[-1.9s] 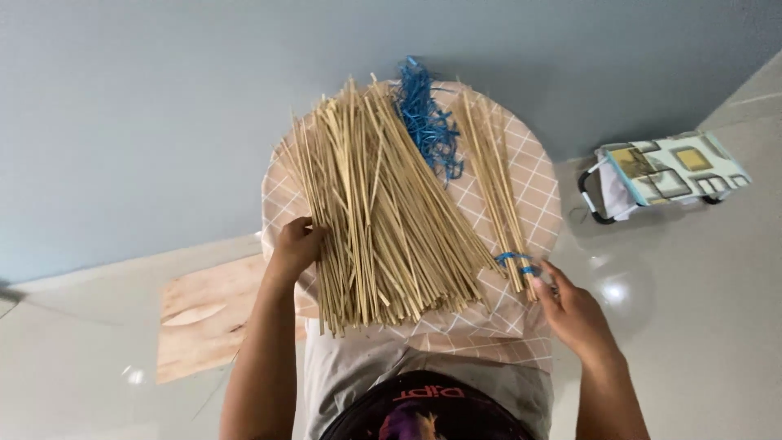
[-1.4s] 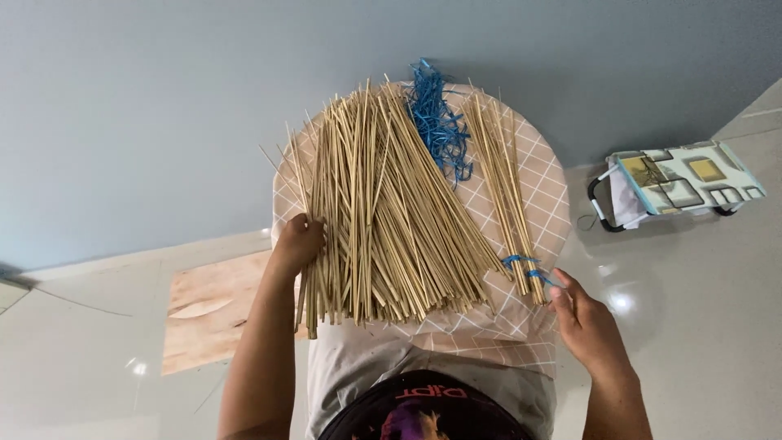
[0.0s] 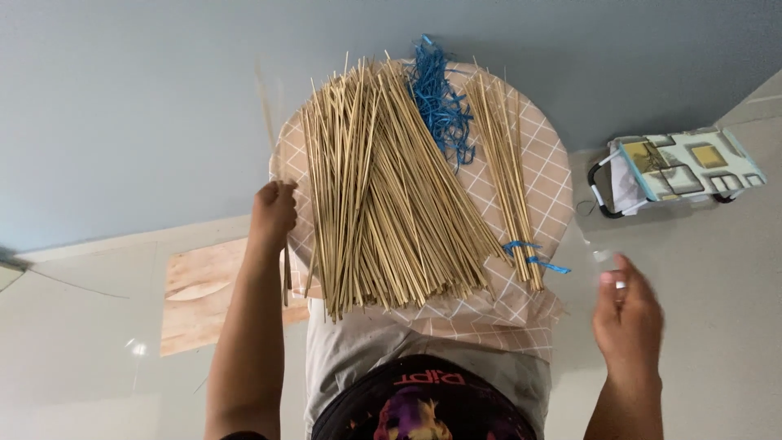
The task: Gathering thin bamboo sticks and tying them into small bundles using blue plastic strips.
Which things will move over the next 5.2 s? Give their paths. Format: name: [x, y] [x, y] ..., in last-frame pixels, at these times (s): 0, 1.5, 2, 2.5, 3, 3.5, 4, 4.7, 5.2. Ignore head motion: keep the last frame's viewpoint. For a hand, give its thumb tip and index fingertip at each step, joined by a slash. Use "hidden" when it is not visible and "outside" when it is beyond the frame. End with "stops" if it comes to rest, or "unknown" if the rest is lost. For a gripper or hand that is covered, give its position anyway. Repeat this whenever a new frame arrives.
bundle of bamboo sticks: [277, 183] [567, 127] [613, 134] [625, 143] [657, 195] [548, 127] [512, 136] [573, 141] [605, 147]
left hand: [289, 185]/[296, 186] [318, 217]/[309, 220] [319, 210]/[315, 217] [257, 183]/[267, 176] [240, 172]/[253, 170] [411, 225]/[421, 189] [443, 261]/[462, 236] [324, 209]/[317, 205] [299, 191]/[299, 191]
right hand: [607, 278]/[618, 258] [498, 240]/[484, 258] [515, 240]/[495, 255] [520, 239]/[501, 255] [555, 246]/[528, 261] [440, 279]/[422, 283] [446, 281]/[431, 288] [504, 238]/[500, 271] [515, 236]/[509, 271]

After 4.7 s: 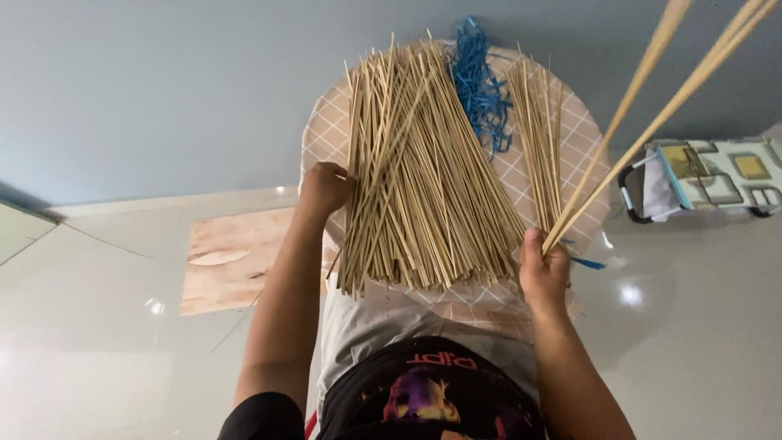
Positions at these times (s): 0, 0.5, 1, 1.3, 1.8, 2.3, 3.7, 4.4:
bundle of bamboo sticks: [623, 141] [659, 150] [660, 145] [653, 141] [658, 144] [659, 154] [680, 175] [583, 149]
left hand: [351, 183]/[344, 179] [330, 161]/[329, 161] [289, 139]/[304, 142] [241, 117]/[260, 120] [283, 183]/[282, 203] [314, 237]/[325, 250] [486, 274]/[480, 297] [415, 271]/[437, 276]
right hand: [535, 233]/[524, 265] [547, 231]/[535, 266] [544, 233]/[533, 265] [543, 230]/[532, 262] [545, 228]/[531, 256] [553, 224]/[537, 251] [484, 252]/[470, 251] [483, 291]/[476, 311]

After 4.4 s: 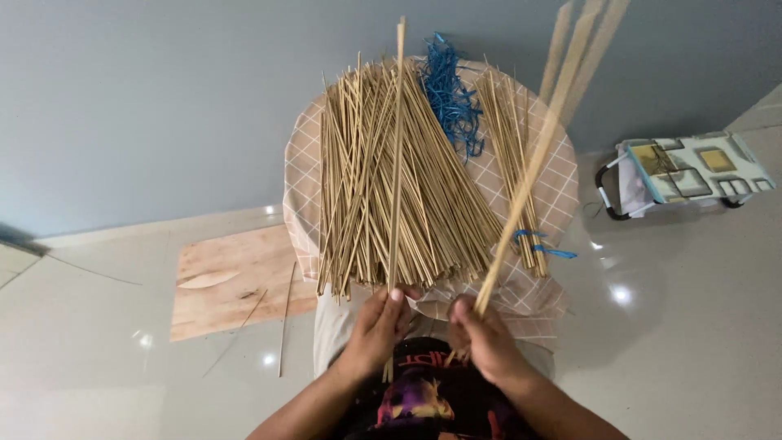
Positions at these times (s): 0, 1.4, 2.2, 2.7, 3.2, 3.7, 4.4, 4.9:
bundle of bamboo sticks: [538, 165] [661, 220] [264, 190] [249, 187] [275, 204] [229, 221] [291, 283] [300, 271]
left hand: [398, 294]/[420, 298] [430, 328]/[430, 292] [371, 244]/[383, 271] [358, 238]/[372, 276] [391, 241]/[403, 281] [383, 271]/[392, 307] [431, 276]/[412, 277] [390, 238]/[373, 249]
right hand: [465, 308]/[462, 329] [601, 220]/[589, 232] [407, 320]/[415, 304] [427, 299]/[414, 314] [489, 283]/[478, 237] [422, 316]/[424, 327] [440, 281]/[459, 277] [474, 131]/[469, 128]

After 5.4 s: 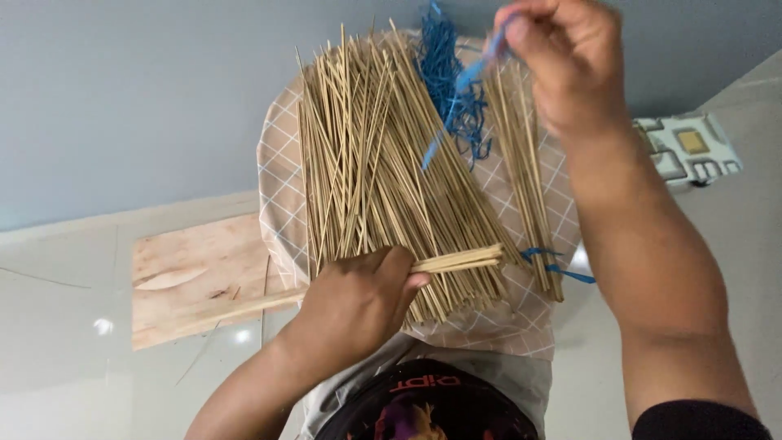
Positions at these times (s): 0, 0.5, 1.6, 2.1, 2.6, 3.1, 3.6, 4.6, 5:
bundle of bamboo sticks: [312, 293] [290, 227] [350, 290] [313, 290] [314, 302] [317, 361] [299, 343] [263, 206] [456, 191]
blue plastic strip: [467, 79] [601, 233] [476, 295] [449, 262] [469, 330] [472, 308] [475, 330] [475, 327] [485, 327]
left hand: [419, 268]/[401, 273] [439, 215]/[410, 214] [483, 296]/[525, 247] [449, 257]/[472, 218] [469, 298]/[484, 282] [471, 300]/[468, 259] [473, 309]/[474, 282] [465, 304]/[472, 298] [488, 334]/[507, 326]
right hand: [514, 29]/[511, 18] [566, 185]/[546, 185] [498, 250]/[481, 257] [481, 286]/[461, 270] [537, 292]/[502, 294] [474, 278]/[469, 269] [534, 313]/[515, 307] [476, 318]/[468, 321] [480, 329]/[472, 332]

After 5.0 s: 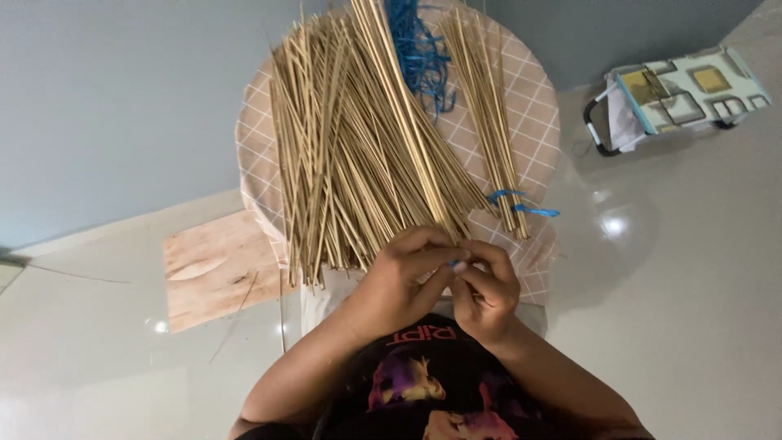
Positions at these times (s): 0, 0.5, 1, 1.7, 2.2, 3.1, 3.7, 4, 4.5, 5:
bundle of bamboo sticks: [413, 134] [396, 149] [404, 166] [406, 179] [414, 181] [412, 178] [411, 177] [409, 176] [410, 172] [410, 166]
blue plastic strip: [455, 263] [454, 246] [438, 229] [434, 231] [432, 244] [428, 243] [427, 245] [427, 242] [426, 236] [428, 233]
left hand: [455, 266]/[471, 256] [433, 262]/[439, 242] [422, 240]/[424, 232] [431, 244]/[428, 241] [427, 248]/[420, 229] [422, 246]/[425, 233] [420, 243]/[425, 237] [413, 241]/[417, 237] [404, 237]/[408, 235] [399, 239]/[403, 236]
right hand: [454, 268]/[448, 272] [438, 258]/[436, 258] [449, 254]/[426, 240] [440, 243]/[440, 235] [446, 241]/[442, 239] [439, 240]/[434, 239] [438, 244]/[434, 240] [450, 244]/[447, 238] [467, 243]/[464, 240] [479, 246]/[474, 241]

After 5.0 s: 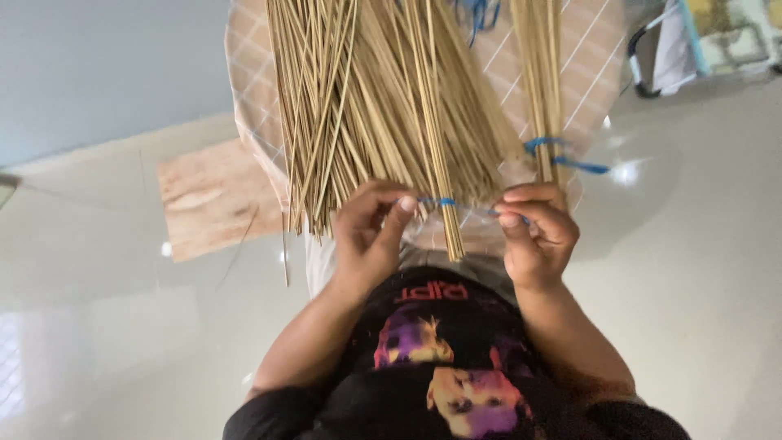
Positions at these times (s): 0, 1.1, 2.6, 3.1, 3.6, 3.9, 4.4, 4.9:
bundle of bamboo sticks: [433, 120] outside [562, 76] stops
blue plastic strip: [447, 202] [646, 112] [564, 184] [564, 184] [564, 184] [564, 184] hidden hidden
few thin bamboo sticks: hidden hidden [320, 63] [632, 166] [561, 13] [545, 18] [680, 104] [688, 41]
left hand: [413, 205]/[418, 202] [297, 178]/[275, 174] [298, 186]/[298, 178] [422, 211]/[424, 197] [323, 110]/[323, 112] [306, 126]/[308, 125] [376, 205]/[377, 189] [345, 165]/[344, 168]
right hand: [503, 217]/[497, 211] [618, 126]/[657, 93] [572, 192]/[597, 137] [484, 189]/[452, 188] [524, 166]/[502, 165] [515, 172]/[494, 169] [568, 153]/[538, 159] [560, 161]/[524, 176]

